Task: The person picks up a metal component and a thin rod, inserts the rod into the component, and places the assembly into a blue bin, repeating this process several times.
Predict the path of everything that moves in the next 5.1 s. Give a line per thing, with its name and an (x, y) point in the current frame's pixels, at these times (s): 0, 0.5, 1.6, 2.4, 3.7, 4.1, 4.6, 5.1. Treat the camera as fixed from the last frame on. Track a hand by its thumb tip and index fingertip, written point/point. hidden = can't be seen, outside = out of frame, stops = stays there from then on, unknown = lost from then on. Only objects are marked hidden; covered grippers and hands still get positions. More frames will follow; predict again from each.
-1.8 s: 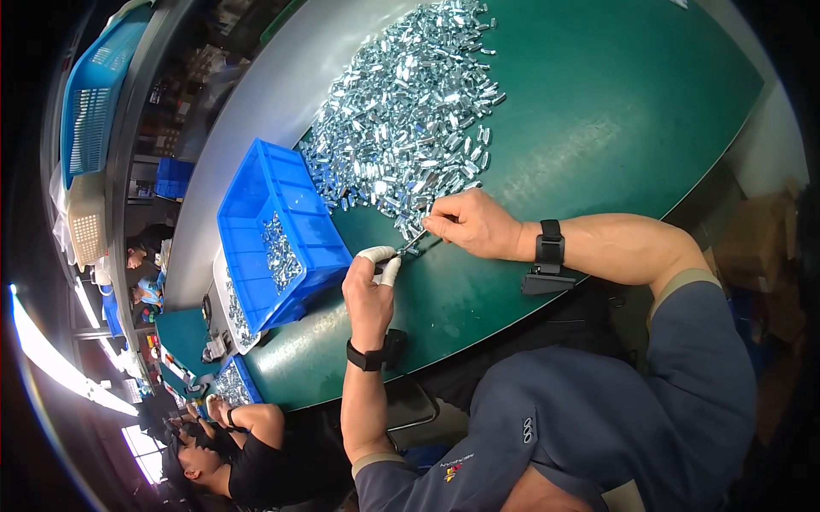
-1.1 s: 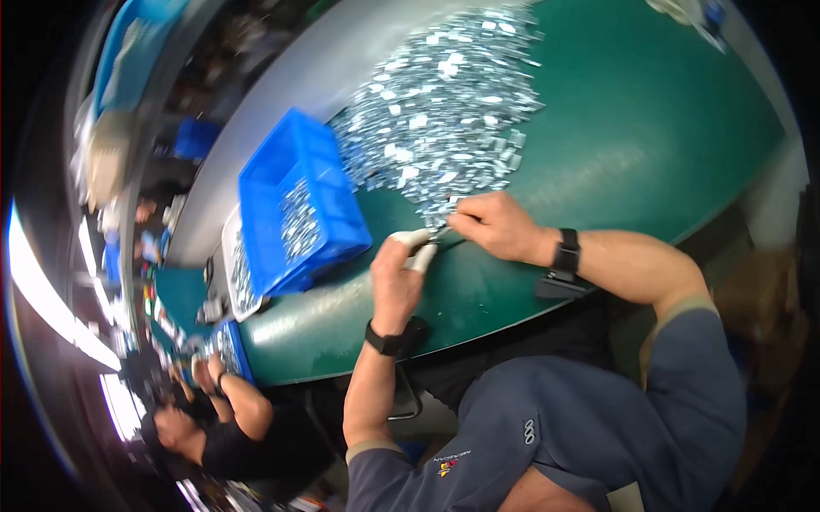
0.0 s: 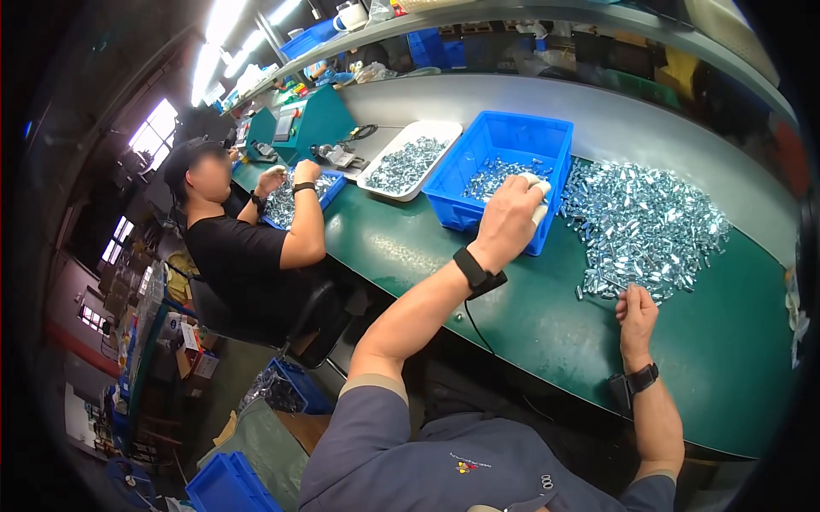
thin metal rod: (632, 285) hidden hidden hidden (576, 299) (569, 304) (574, 311) (578, 308)
small silver metal component: hidden hidden (572, 291) (580, 291) (563, 296) (564, 297) (570, 308) (567, 298)
left hand: (549, 221)/(552, 210) (573, 296)/(577, 285) (564, 287)/(571, 278) (573, 290)/(578, 283) (548, 301)/(556, 292) (555, 298)/(561, 293) (564, 307)/(570, 301) (562, 300)/(564, 294)
right hand: (631, 285)/(620, 300) (631, 278)/(620, 291) (626, 288)/(624, 298) (644, 298)/(637, 309) (596, 301)/(590, 305) (580, 310)/(579, 316) (577, 317)/(578, 316) (590, 311)/(589, 324)

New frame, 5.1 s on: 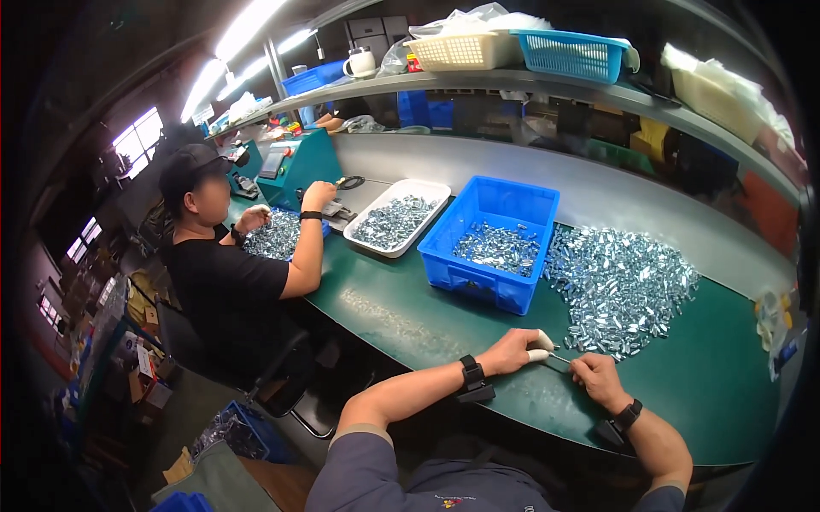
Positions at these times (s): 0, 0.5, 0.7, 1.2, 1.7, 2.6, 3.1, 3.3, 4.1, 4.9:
thin metal rod: (562, 360) (562, 358) (566, 358) (569, 360) (568, 368) (577, 353) (567, 371) (564, 372) (587, 355) (576, 352)
small silver metal component: (572, 331) (572, 331) (566, 342) (565, 351) (574, 362) (575, 365) (576, 366) (573, 368) hidden hidden
left hand: (548, 353)/(549, 347) (534, 277)/(540, 261) (545, 345)/(553, 336) (544, 357)/(549, 349) (555, 370)/(561, 361) unknown
right hand: (574, 362)/(572, 374) (578, 363)/(575, 373) (581, 364)/(578, 371) (580, 366)/(579, 368) (577, 366)/(578, 377) (593, 356)/(589, 364) (577, 370)/(577, 382) (573, 374)/(573, 387) (601, 354)/(592, 373) (595, 354)/(588, 369)

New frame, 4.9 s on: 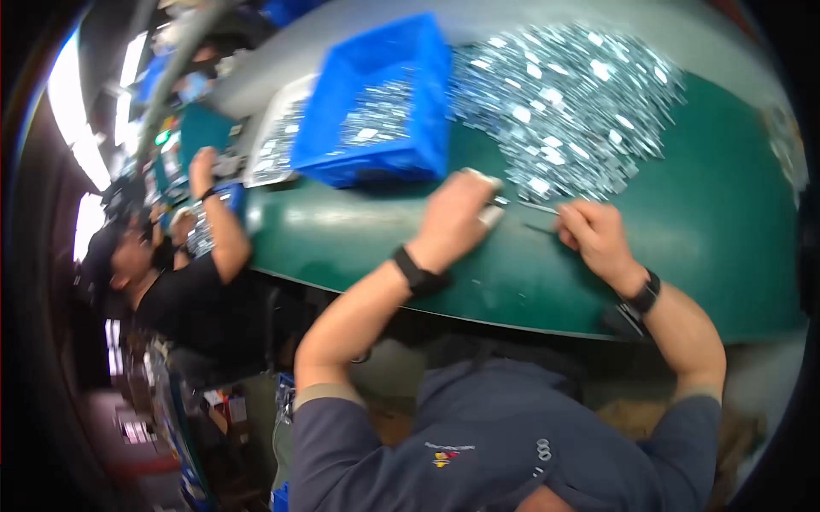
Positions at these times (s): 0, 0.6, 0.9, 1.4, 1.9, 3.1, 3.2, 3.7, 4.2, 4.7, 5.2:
thin metal rod: (539, 207) (538, 215) (540, 226) (548, 207) (548, 199) (547, 233) (550, 245) (555, 231) (549, 222) (541, 212) (537, 217)
small silver metal component: (500, 201) (516, 214) (531, 223) hidden hidden hidden hidden hidden hidden hidden hidden
small silver metal component: hidden hidden hidden hidden (526, 191) (536, 232) (542, 247) (548, 232) hidden hidden hidden
small silver metal component: hidden hidden hidden hidden hidden hidden hidden hidden hidden (493, 193) (511, 209)
left hand: (502, 204)/(504, 186) (508, 224)/(508, 210) (520, 232)/(524, 220) (435, 166)/(438, 148) (521, 200)/(531, 181) (536, 237)/(535, 226) (540, 241)/(539, 230) (544, 238)/(541, 225) (476, 201)/(470, 187) (490, 204)/(496, 184) (506, 204)/(507, 193)
right hand: (568, 206)/(565, 226) (561, 217)/(559, 226) (554, 224)/(557, 238) (568, 207)/(563, 235) (571, 200)/(565, 226) (558, 238)/(560, 244) (556, 244)/(559, 250) (563, 234)/(566, 246) (576, 222)/(579, 237) (566, 210)/(566, 222) (558, 218)/(557, 225)

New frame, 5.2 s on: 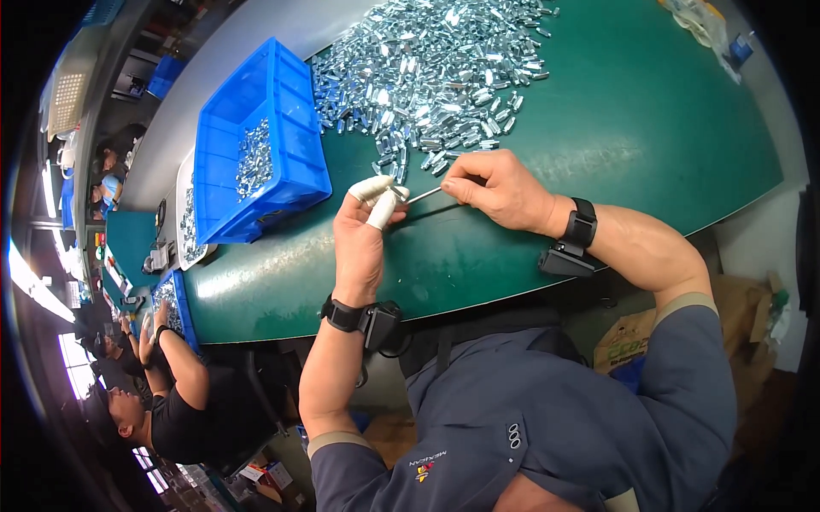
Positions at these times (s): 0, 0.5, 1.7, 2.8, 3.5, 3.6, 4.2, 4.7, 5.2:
thin metal rod: (425, 195) (440, 207) (425, 188) (429, 179) (423, 188) (423, 189) (429, 200) hidden hidden
small silver metal component: (400, 197) (433, 212) (398, 201) hidden hidden hidden hidden hidden hidden
small silver metal component: hidden hidden hidden hidden (382, 197) (392, 198) (418, 203) hidden hidden
left hand: (392, 195)/(390, 184) (425, 218)/(418, 205) (392, 210)/(389, 197) (314, 179)/(313, 152) (377, 205)/(373, 190) (388, 208)/(382, 195) (416, 211)/(414, 197) (430, 220)/(427, 208) (429, 221)/(423, 209)
right hand: (447, 186)/(452, 192) (444, 192)/(459, 207) (443, 173)/(457, 192) (448, 161)/(457, 188) (443, 175)/(455, 192) (443, 177)/(454, 193) (442, 193)/(454, 196) (439, 200)/(460, 207) (435, 205)/(460, 209)

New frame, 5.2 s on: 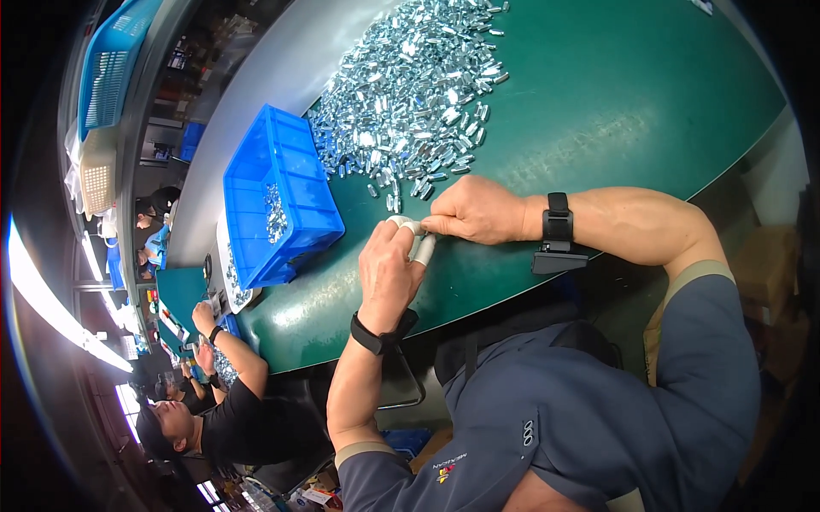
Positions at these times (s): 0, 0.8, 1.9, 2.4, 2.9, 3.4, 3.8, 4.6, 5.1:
small silver metal component: (373, 191) (367, 189) (411, 218) (421, 226) hidden hidden hidden hidden hidden
small silver metal component: (389, 202) (389, 202) (389, 202) (389, 202) (389, 202) (399, 221) (410, 223) (402, 230) hidden
left hand: (427, 240)/(419, 231) (372, 197)/(362, 190) (412, 230)/(409, 214) (418, 237)/(413, 221) (342, 219)/(338, 195) (392, 230)/(388, 216) (408, 231)/(401, 221) (398, 237)/(391, 225) (329, 220)/(315, 207)
right hand: (426, 226)/(453, 224) (430, 185)/(451, 205) (429, 203)/(441, 209) (425, 216)/(449, 228) (427, 186)/(446, 207) (429, 197)/(448, 212) (438, 203)/(453, 212) (437, 196)/(454, 213) (435, 180)/(447, 202)

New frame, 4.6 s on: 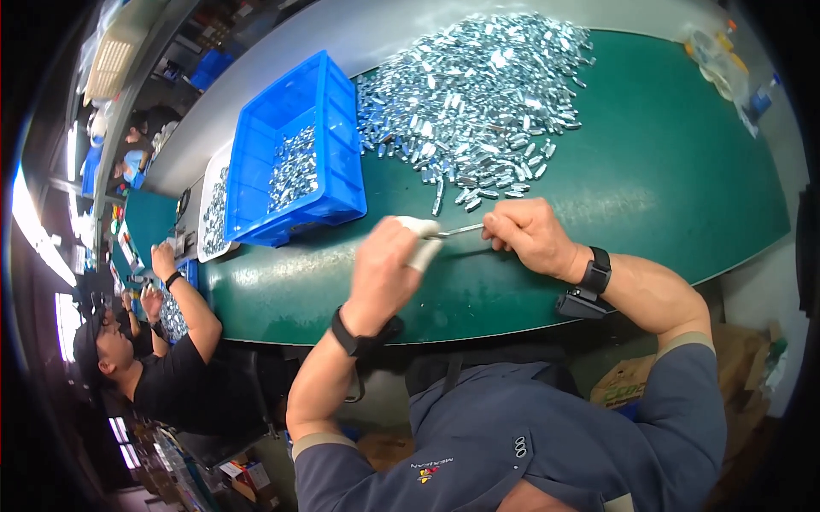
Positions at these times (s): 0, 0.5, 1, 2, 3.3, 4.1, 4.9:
thin metal rod: (464, 229) (467, 207) (459, 221) (478, 208) (438, 219) (446, 219) (447, 220)
small silver metal component: (436, 206) (436, 206) (428, 214) (452, 218) (421, 226) stops
left hand: (430, 241)/(430, 227) (360, 199)/(350, 179) (427, 212)/(425, 199) (442, 218)/(439, 209) (423, 228)/(428, 220) stops
right hand: (488, 214)/(493, 236) (490, 198)/(489, 222) (481, 213)/(482, 227) (499, 193)/(496, 210) (443, 214)/(448, 227) (450, 217)/(458, 225) (450, 218)/(458, 224)

